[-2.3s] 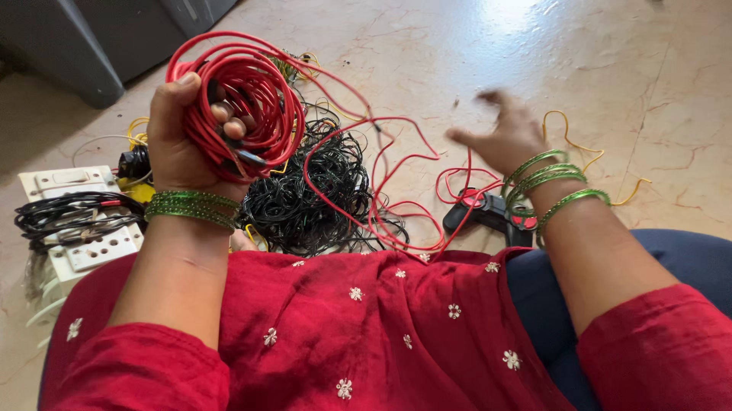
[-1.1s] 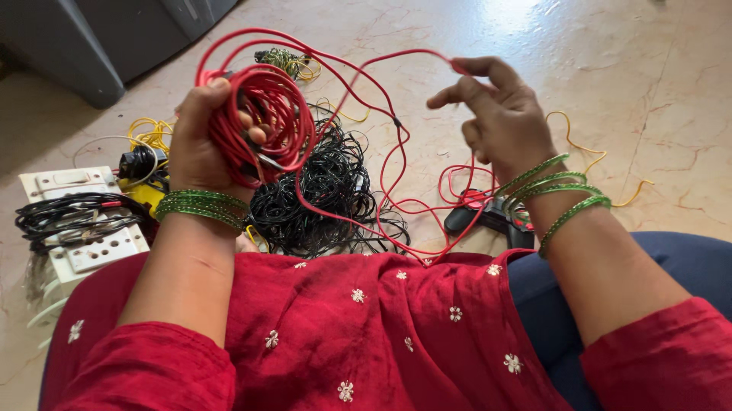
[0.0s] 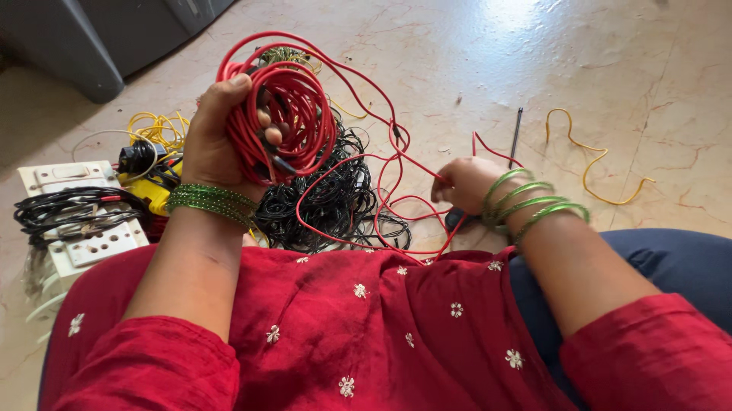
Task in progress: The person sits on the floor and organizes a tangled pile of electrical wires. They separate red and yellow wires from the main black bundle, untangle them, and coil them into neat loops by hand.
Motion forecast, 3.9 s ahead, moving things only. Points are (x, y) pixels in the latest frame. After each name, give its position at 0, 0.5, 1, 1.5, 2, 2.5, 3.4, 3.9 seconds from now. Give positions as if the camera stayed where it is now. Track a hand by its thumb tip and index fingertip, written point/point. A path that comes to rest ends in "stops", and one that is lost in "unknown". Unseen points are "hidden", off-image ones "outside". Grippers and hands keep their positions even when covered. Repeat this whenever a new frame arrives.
coiled red cable: (284, 119) (327, 163) (338, 197) (295, 138) (295, 132) (357, 237) (243, 157) (234, 130)
left hand: (238, 77)/(256, 94) (303, 120)/(319, 128) (327, 173)/(343, 176) (274, 100)/(285, 110) (269, 89)/(283, 98) (372, 230)/(378, 224) (232, 117)/(231, 127) (205, 85)/(210, 97)
right hand: (444, 196)/(437, 195) (448, 105)/(449, 87) (432, 125)/(441, 120) (438, 140)/(444, 144) (457, 113)/(456, 95) (435, 123)/(435, 95) (596, 77)/(591, 79) (526, 136)/(537, 116)

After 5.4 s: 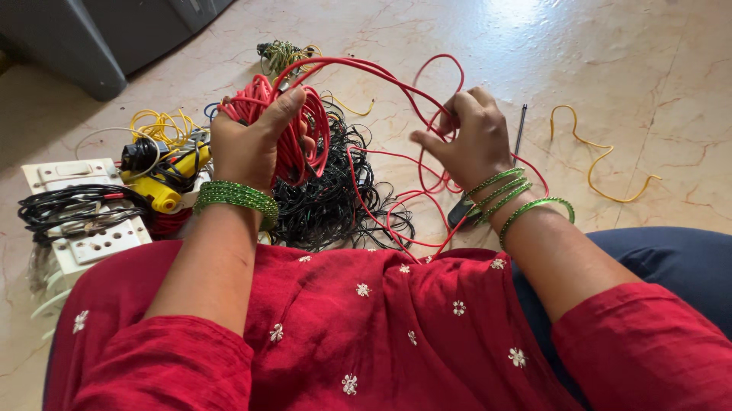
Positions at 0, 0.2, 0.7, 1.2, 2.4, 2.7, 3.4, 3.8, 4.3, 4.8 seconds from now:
coiled red cable: (286, 129) (286, 131) (262, 155) (236, 156) (264, 155) (279, 155) (277, 173) (264, 173) (219, 175) (230, 166)
left hand: (297, 93)/(292, 103) (298, 96)/(291, 109) (247, 108)/(245, 121) (210, 115)/(216, 125) (252, 117)/(256, 127) (276, 115)/(276, 125) (275, 132)/(276, 146) (259, 131)/(259, 144) (197, 134)/(199, 148) (203, 123)/(209, 135)
right hand: (423, 136)/(447, 125) (446, 131)/(454, 95) (424, 130)/(426, 116) (481, 101)/(465, 112) (447, 162)/(436, 126) (425, 149)/(440, 142) (449, 136)/(459, 141) (462, 134)/(455, 142) (616, 33)/(598, 78) (514, 110)/(493, 105)

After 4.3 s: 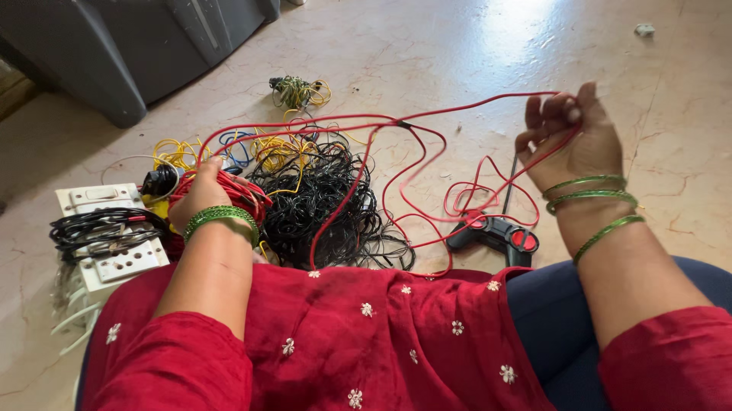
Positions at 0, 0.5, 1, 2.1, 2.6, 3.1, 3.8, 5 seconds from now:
coiled red cable: (234, 199) (244, 189) (295, 175) (232, 197) (275, 174) (280, 181) (238, 184) (247, 174)
left hand: (214, 159)/(214, 172) (220, 150)/(224, 160) (288, 141)/(290, 148) (200, 165)/(201, 175) (259, 139)/(263, 145) (270, 142)/(273, 148) (213, 141)/(219, 151) (239, 133)/(236, 147)
right hand: (593, 75)/(579, 114) (506, 140)/(486, 135) (445, 165)/(452, 159) (596, 105)/(583, 109) (453, 163)/(457, 103) (437, 163)/(439, 155) (554, 148)/(559, 127) (531, 96)/(537, 102)

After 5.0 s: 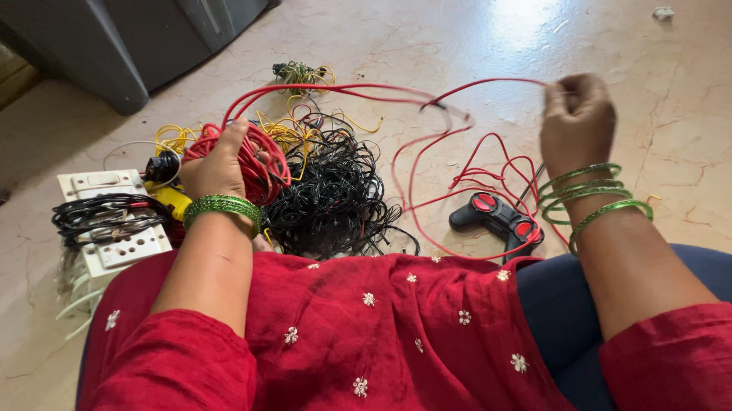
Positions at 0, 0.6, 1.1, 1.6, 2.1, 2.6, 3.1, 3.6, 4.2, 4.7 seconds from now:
coiled red cable: (252, 162) (266, 185) (324, 182) (312, 148) (263, 150) (385, 218) (358, 173) (240, 151) (386, 200) (348, 149)
left hand: (243, 120)/(241, 135) (248, 131)/(248, 154) (309, 140)/(312, 150) (265, 104)/(279, 130) (219, 106)/(236, 110) (408, 218)/(403, 215) (309, 112)/(345, 142) (198, 116)/(212, 123) (376, 151)/(398, 176) (284, 93)/(325, 114)
right hand: (544, 82)/(549, 88) (533, 86)/(527, 90) (444, 151)/(456, 100) (411, 200)/(416, 177) (384, 201)/(382, 192) (403, 172)/(405, 162) (397, 188)/(391, 210) (420, 182)/(411, 187) (440, 127)/(438, 115) (408, 186)/(420, 179)

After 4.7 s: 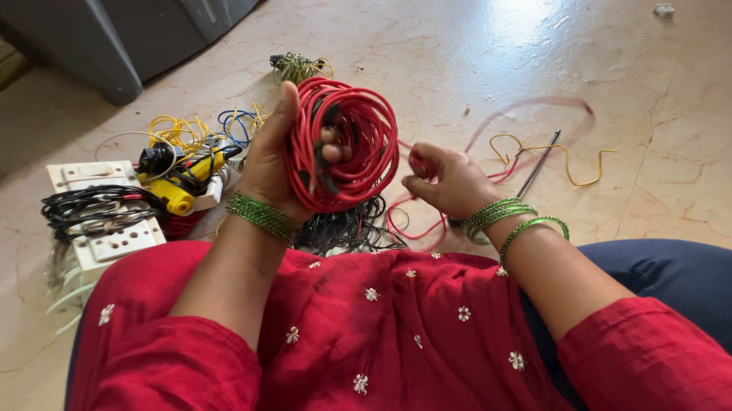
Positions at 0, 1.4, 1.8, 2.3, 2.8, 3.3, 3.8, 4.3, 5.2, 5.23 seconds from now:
coiled red cable: (341, 144) (377, 203) (310, 140) (282, 128) (221, 124) (217, 125) (262, 127) (306, 142) (349, 173) (347, 174)
left hand: (276, 87)/(318, 108) (383, 169)/(391, 173) (249, 86)/(298, 102) (208, 85)/(257, 115) (145, 105)/(201, 113) (130, 109)/(178, 110) (190, 82)/(226, 101) (230, 85)/(277, 114) (388, 171)/(364, 168) (389, 182)/(364, 173)
right hand: (402, 182)/(414, 175) (431, 134)/(447, 130) (424, 137)/(430, 125) (425, 135)/(426, 128) (471, 112)/(477, 118) (521, 146)/(538, 150) (475, 144)/(466, 107) (442, 133)/(447, 116) (395, 171)/(396, 158) (394, 174)/(396, 160)

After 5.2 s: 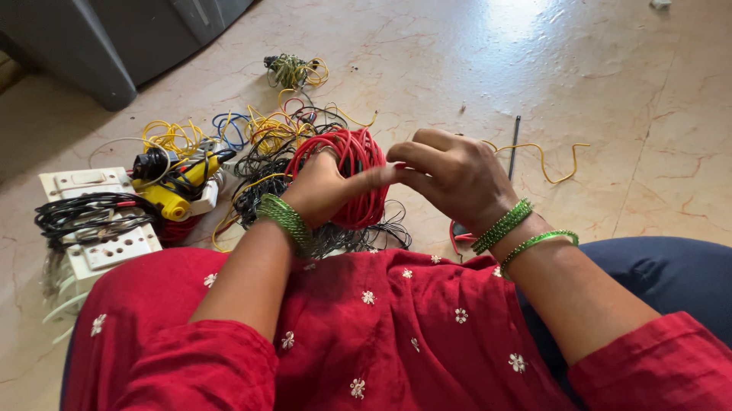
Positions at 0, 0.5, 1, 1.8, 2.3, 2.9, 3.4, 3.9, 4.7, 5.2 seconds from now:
coiled red cable: (344, 175) (357, 196) (307, 128) (340, 151) (362, 158) (226, 158) (212, 223) (212, 228) (204, 212) (195, 199)
left hand: (388, 183)/(362, 174) (382, 223)/(354, 196) (252, 116)/(285, 141) (393, 175)/(348, 160) (394, 222)/(370, 182) (268, 194)/(235, 181) (204, 242)/(218, 236) (217, 239)/(208, 240) (221, 215)/(216, 217) (214, 225)/(196, 195)
right hand: (392, 175)/(394, 160) (405, 175)/(413, 166) (398, 173)/(395, 169) (389, 197)/(374, 202) (409, 188)/(387, 202) (382, 199)/(375, 194) (374, 231)/(369, 220) (374, 244)/(367, 238) (377, 250)/(370, 244) (379, 256)/(375, 248)

